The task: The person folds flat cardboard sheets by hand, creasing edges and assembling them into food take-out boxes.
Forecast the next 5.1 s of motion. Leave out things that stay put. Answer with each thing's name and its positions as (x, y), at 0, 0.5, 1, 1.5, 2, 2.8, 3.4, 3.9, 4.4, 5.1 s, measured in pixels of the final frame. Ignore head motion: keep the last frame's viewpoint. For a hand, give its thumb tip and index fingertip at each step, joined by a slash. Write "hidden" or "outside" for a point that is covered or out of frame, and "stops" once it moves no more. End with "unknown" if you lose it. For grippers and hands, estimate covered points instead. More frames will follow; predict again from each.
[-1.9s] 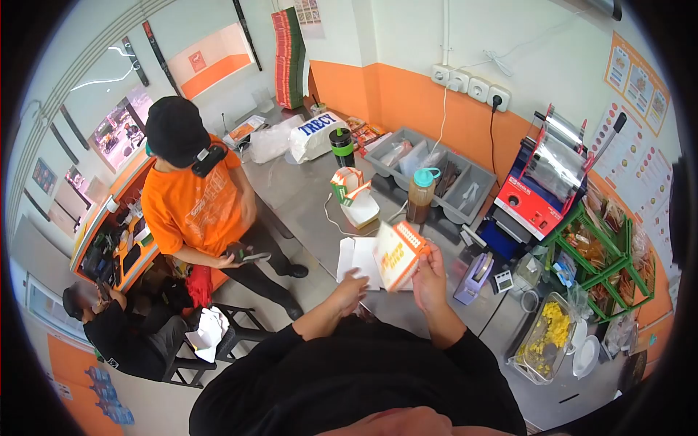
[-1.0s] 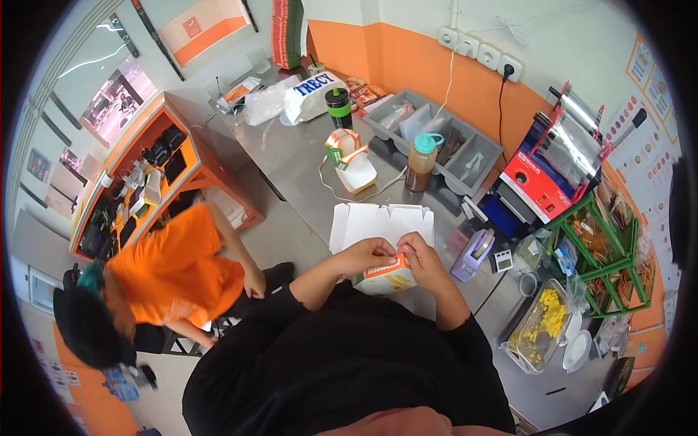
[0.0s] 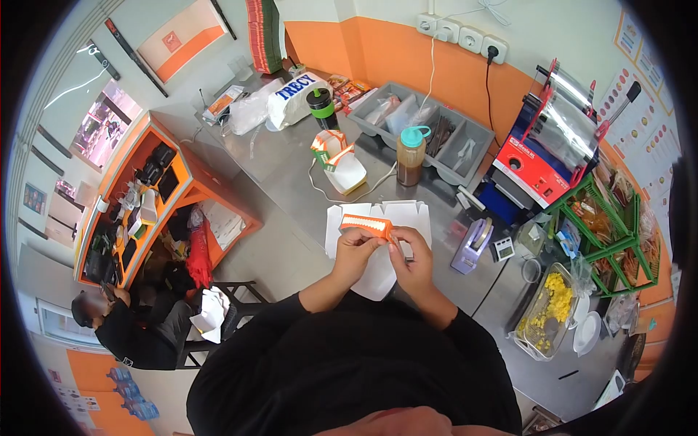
orange, green and white cardboard take-out box: (371, 249) (361, 251) (349, 255) (356, 250) (345, 251) (305, 194) (342, 188) (373, 201) (384, 199) (341, 189)
stack of folded take-out boxes: (338, 161) (338, 161) (338, 161) (338, 161) (338, 161) (338, 161) (338, 161) (338, 161) (341, 157) (328, 184)
left hand: (381, 240)/(380, 237) (373, 242)/(371, 235) (364, 249)/(365, 243) (367, 249)/(373, 243) (322, 200)/(336, 198) (288, 153)/(296, 157) (327, 180)/(325, 186) (334, 190)/(333, 177) (333, 153)/(334, 153) (310, 181)/(332, 163)
right hand: (393, 245)/(395, 232) (385, 244)/(382, 237) (374, 253)/(373, 250) (371, 254)/(378, 248) (366, 217)/(370, 196) (323, 170)/(324, 175) (365, 165)/(363, 168) (378, 203)/(379, 196) (387, 190)/(390, 180) (354, 171)/(361, 156)

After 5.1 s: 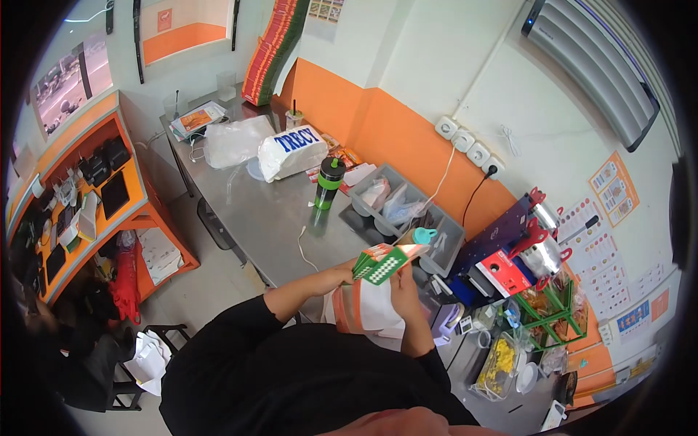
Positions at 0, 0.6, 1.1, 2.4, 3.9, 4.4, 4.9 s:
orange, green and white cardboard take-out box: (382, 286) (380, 310) (378, 314) hidden hidden hidden hidden
stack of folded take-out boxes: (372, 280) (374, 313) (375, 318) (330, 234) (327, 241) stops
white cardboard box sheet with orange print: hidden hidden hidden (373, 306) (389, 325) (361, 333) (353, 305)
left hand: (361, 277)/(372, 258) (378, 315)/(373, 288) (362, 302)/(368, 294) (322, 239)/(316, 239) (377, 318)/(382, 313) (363, 343)/(356, 334) (354, 328)/(354, 329)
right hand: (394, 270)/(398, 256) (390, 299)/(391, 296) (387, 305)/(391, 299) (404, 334)/(416, 331) (412, 315)/(410, 309) (367, 338)/(357, 326) (358, 345)/(371, 336)

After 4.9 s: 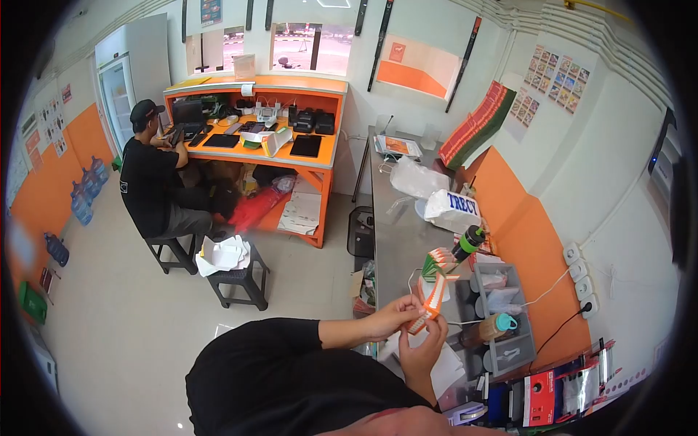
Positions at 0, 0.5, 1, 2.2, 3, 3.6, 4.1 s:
white cardboard box sheet with orange print: (430, 306) (423, 288) (419, 292) (416, 296) (421, 290) stops
left hand: (422, 311)/(420, 314) (432, 306)/(439, 302) (433, 304)/(436, 300) (435, 311)/(441, 302) (435, 308)/(439, 300) (433, 308)/(435, 306) (433, 307)/(437, 300)
right hand: (411, 329)/(428, 323) (430, 320)/(446, 307) (440, 313)/(450, 305) (447, 310)/(452, 302) (446, 311)/(447, 308) (442, 310)/(443, 309) (439, 311)/(442, 311)

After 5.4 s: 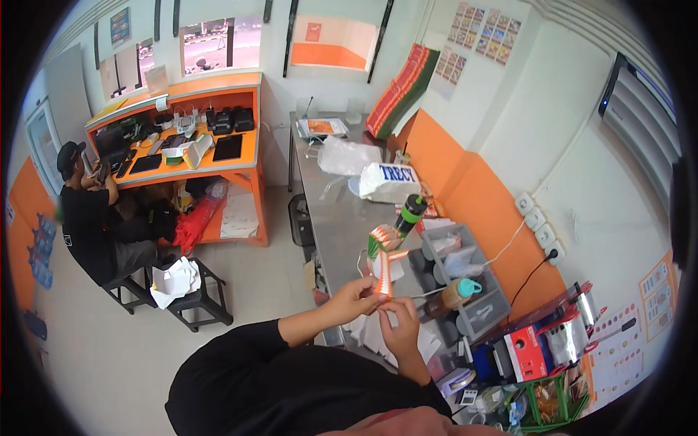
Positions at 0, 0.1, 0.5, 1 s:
white cardboard box sheet with orange print: (383, 278) (382, 280) (392, 259) (368, 246)
left hand: (384, 302)/(385, 301) (379, 307)/(380, 304) (376, 322)/(379, 315) (382, 294)/(378, 296)
right hand: (383, 310)/(390, 308) (401, 303)/(400, 300) (418, 289)/(413, 293) (395, 299)/(401, 303)

